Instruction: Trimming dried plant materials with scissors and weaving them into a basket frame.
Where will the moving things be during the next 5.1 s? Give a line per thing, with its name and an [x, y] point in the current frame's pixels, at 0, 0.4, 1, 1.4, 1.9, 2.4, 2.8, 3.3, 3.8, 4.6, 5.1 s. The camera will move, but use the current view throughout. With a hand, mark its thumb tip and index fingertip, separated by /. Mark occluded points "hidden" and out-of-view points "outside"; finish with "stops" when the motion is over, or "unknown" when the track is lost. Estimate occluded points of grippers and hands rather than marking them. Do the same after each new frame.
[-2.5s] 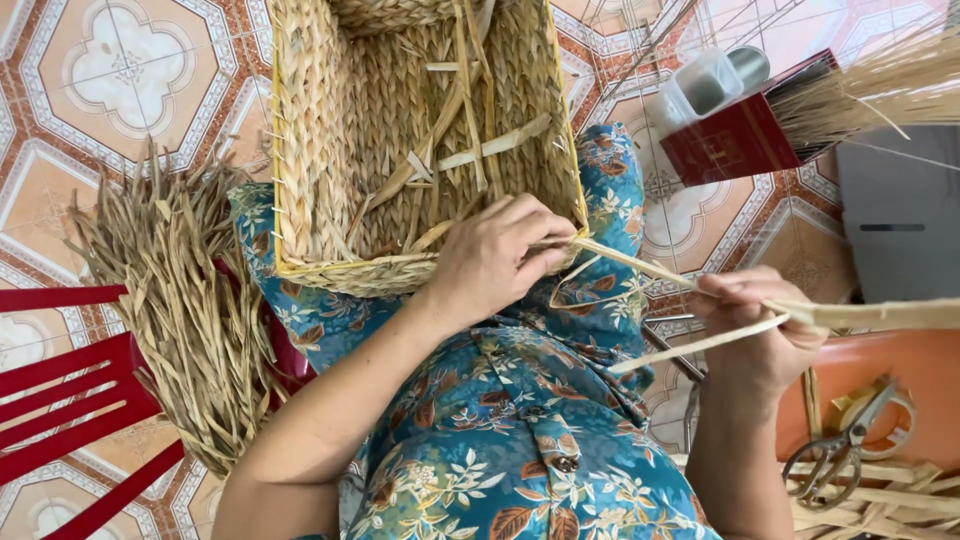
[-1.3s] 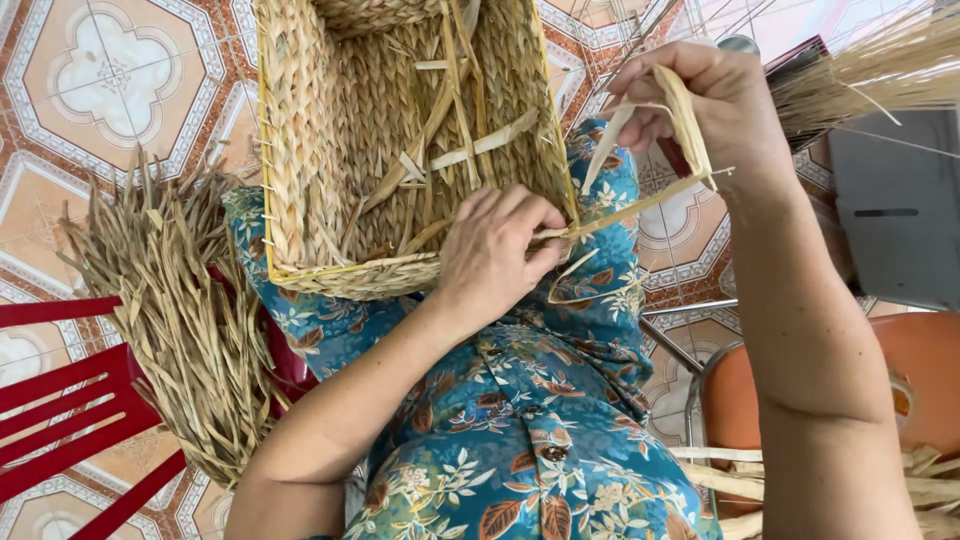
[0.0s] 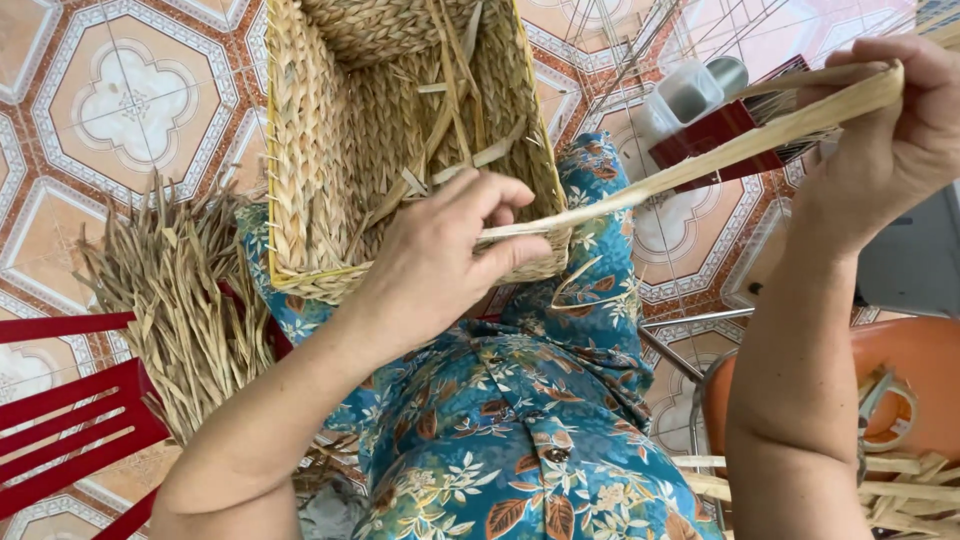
long flat dried plant strip: [780, 132] [779, 148] [778, 144] [790, 119] [703, 74] [608, 145] [601, 149] [574, 160] [556, 137] [727, 261] [602, 68]
left hand: [536, 239]/[520, 211] [520, 234]/[538, 238] [528, 287]/[540, 296] [487, 348]/[527, 303] [575, 245]/[555, 215] [556, 239]/[540, 225] [559, 244]/[544, 226] [567, 249]/[549, 213] [554, 228]/[539, 230] [541, 232]/[523, 227] [528, 244]/[540, 221]
right hand: [885, 61]/[862, 62] [884, 85]/[857, 88] [873, 92]/[856, 89] [904, 51]/[865, 50] outside/[722, 3] [545, 146]/[545, 136] [532, 144]/[527, 135] [540, 184]/[529, 172] [570, 254]/[566, 241] [652, 274]/[635, 267] [586, 83]/[568, 87]

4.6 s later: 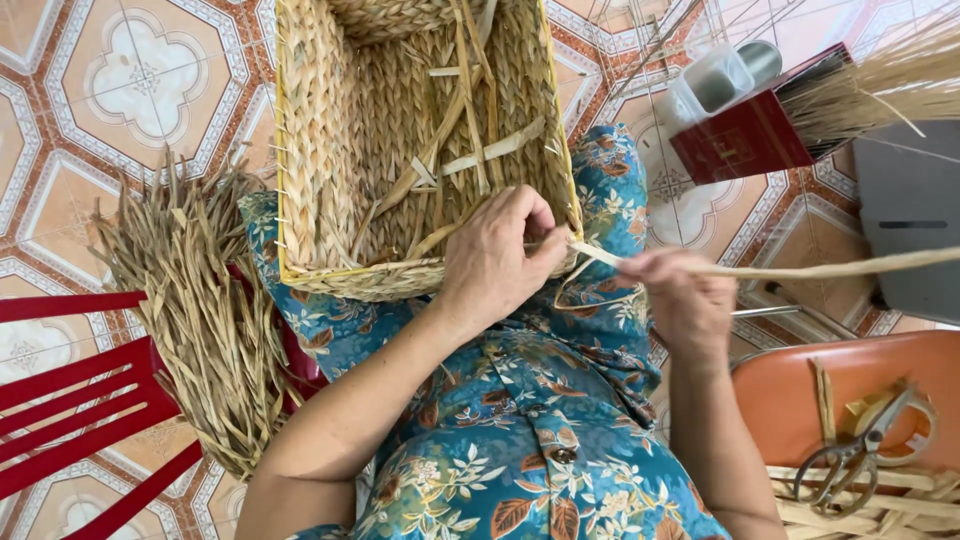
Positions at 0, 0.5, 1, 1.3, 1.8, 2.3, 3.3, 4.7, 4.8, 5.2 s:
rectangular woven basket: [425, 143] [422, 137] [384, 140] [423, 102] [493, 133] [472, 128] [482, 118] stops
long flat dried plant strip: [750, 273] [630, 63] [421, 20] [400, 43] [491, 117] [405, 54] [323, 104] [347, 137] [339, 143] [326, 155]
left hand: [556, 235]/[538, 229] [542, 248]/[556, 225] [396, 201]/[406, 201] [233, 195]/[273, 200] [288, 182]/[296, 176] [333, 222]/[318, 207] [343, 231]/[316, 209] [324, 218]/[316, 210] stops
right hand: [670, 282]/[652, 274] [612, 79]/[592, 81] [411, 36]/[422, 56] [381, 45]/[385, 69] [437, 155]/[442, 156] [414, 19]/outside [330, 88]/[332, 111] [378, 169]/[389, 164] [373, 188]/[377, 170] [332, 246]/[317, 236]

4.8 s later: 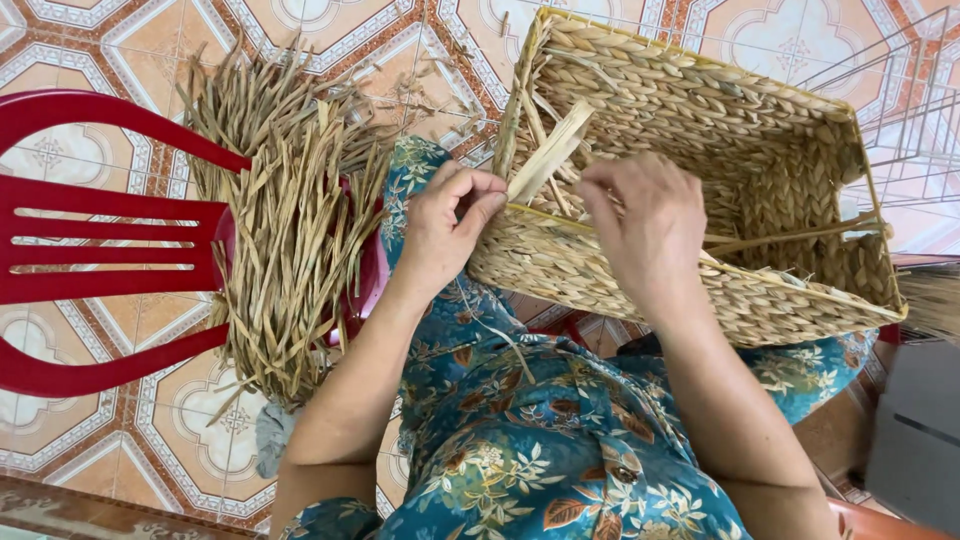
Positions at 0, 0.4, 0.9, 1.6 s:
long flat dried plant strip: [558, 143] [544, 147] [469, 328] [561, 137]
left hand: [502, 199]/[499, 188] [498, 199]/[496, 186] [496, 201]/[498, 185] [515, 214]/[513, 198]
right hand: [566, 197]/[577, 184] [501, 228]/[503, 215] [497, 310]/[468, 286] [533, 211]/[550, 177]

